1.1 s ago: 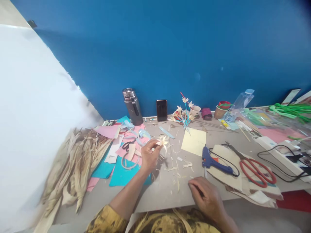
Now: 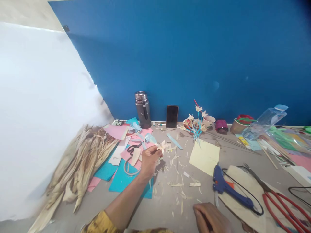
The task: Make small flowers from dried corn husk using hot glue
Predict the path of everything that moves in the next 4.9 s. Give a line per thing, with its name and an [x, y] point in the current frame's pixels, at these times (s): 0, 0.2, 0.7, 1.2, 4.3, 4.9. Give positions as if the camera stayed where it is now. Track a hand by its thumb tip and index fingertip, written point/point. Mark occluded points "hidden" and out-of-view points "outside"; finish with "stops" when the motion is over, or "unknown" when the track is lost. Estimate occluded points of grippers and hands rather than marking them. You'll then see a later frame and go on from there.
small corn husk flower: [162, 148] [162, 146] [160, 145] [148, 139] [162, 115] [180, 154]
left hand: [163, 150]/[162, 153] [165, 148]/[162, 151] [165, 147]/[161, 145] [154, 142]/[149, 142] [165, 119]/[160, 119] [183, 159]/[178, 157]

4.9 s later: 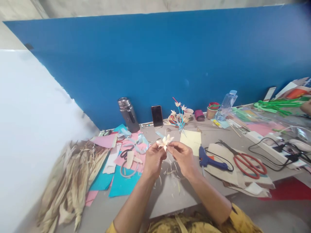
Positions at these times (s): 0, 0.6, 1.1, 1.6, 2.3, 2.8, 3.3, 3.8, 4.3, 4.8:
small corn husk flower: [165, 142] [163, 146] [163, 147] [161, 147] [170, 131] stops
left hand: [170, 147]/[166, 147] [166, 148]/[164, 149] [168, 149]/[165, 150] [165, 151]/[162, 152] [172, 136]/[168, 135] [172, 135]/[169, 133] unknown
right hand: [167, 147]/[167, 147] [166, 149]/[167, 149] [165, 149]/[166, 148] [167, 153]/[167, 153] [198, 186]/[195, 189] [199, 186]/[195, 189] [198, 187]/[195, 189] [199, 187]/[194, 189] [198, 186]/[194, 188] [196, 172]/[193, 174]

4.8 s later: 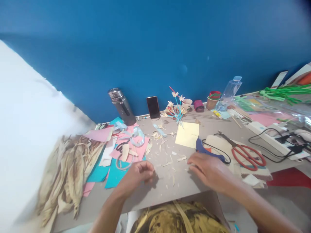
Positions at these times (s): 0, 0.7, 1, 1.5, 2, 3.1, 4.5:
thin corn husk strip: [156, 173] [152, 174] [169, 173] [173, 170] [177, 166] [161, 161] [174, 154]
left hand: [155, 173]/[153, 173] [154, 175]/[152, 178] [171, 176]/[167, 180] [175, 177]/[171, 180] [178, 170]/[174, 177] [164, 166]/[158, 172] [173, 156]/[172, 162]
right hand: [190, 165]/[187, 166] [163, 155]/[161, 157] [167, 174]/[167, 175] [170, 171]/[169, 177] [174, 166]/[170, 171] [292, 154]/[271, 168] [171, 155]/[170, 153]

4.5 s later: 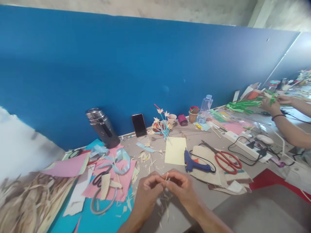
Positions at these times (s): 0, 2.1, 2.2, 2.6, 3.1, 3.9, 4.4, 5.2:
flat tapered piece of corn husk: [105, 186] [105, 186] [105, 186] [105, 186] [105, 186] [106, 183] [108, 195] hidden
thin corn husk strip: [166, 178] [173, 194] [173, 195] [177, 196] [179, 194] [174, 195] [172, 193] [175, 192]
left hand: [166, 181]/[165, 189] [108, 180]/[44, 181] [112, 181]/[92, 164] [164, 215]/[169, 189] [165, 199]/[173, 184] [110, 190]/[110, 187] [109, 174]/[111, 174] [144, 145]/[145, 145]
right hand: [163, 181]/[161, 178] [178, 199]/[178, 202] [178, 198]/[178, 201] [182, 199]/[179, 200] [185, 199]/[181, 199] [180, 200]/[178, 201] [180, 198]/[176, 198] [183, 198]/[179, 199]

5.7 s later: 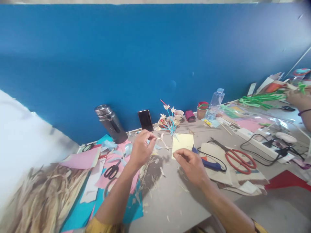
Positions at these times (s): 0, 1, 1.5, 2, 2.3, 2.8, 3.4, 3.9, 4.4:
small corn husk flower: [161, 138] [172, 159] [163, 149] [157, 135] [157, 128] stops
left hand: [154, 138]/[155, 141] [169, 166]/[170, 168] [166, 152]/[164, 157] [156, 141]/[158, 143] [148, 145]/[150, 150] [182, 208]/[188, 201] [169, 182]/[170, 187] [172, 175]/[173, 178] [168, 203]/[171, 208]
right hand: [175, 154]/[174, 158] [169, 163]/[171, 170] [181, 168]/[177, 169] [190, 191]/[184, 193] [187, 196]/[183, 200] [195, 201]/[191, 208] [194, 199]/[192, 206] [193, 197]/[189, 204] [177, 202]/[176, 207]

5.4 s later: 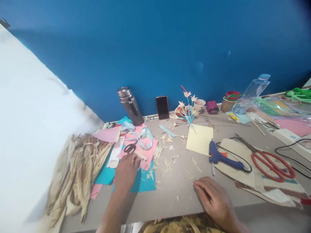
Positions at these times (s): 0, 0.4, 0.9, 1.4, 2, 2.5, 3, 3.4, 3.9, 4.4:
flat tapered piece of corn husk: [136, 163] [136, 164] [187, 183] [188, 185] [179, 188] [170, 191] [177, 188] [177, 189] [184, 189] [183, 186]
left hand: [138, 158]/[139, 162] [144, 158]/[145, 163] [193, 184]/[183, 188] [192, 190]/[187, 188] [180, 190]/[176, 188] [166, 188]/[166, 185] [176, 188]/[175, 186] [181, 188]/[179, 189] [188, 194]/[184, 190] [188, 198]/[188, 193]
right hand: [198, 186]/[194, 187] [197, 187]/[194, 187] [184, 189]/[189, 196] [186, 189]/[191, 197] [183, 199]/[187, 197] [264, 191]/[250, 210] [196, 192]/[201, 206] [194, 182]/[192, 195] [184, 190]/[188, 193] [184, 189]/[189, 192]

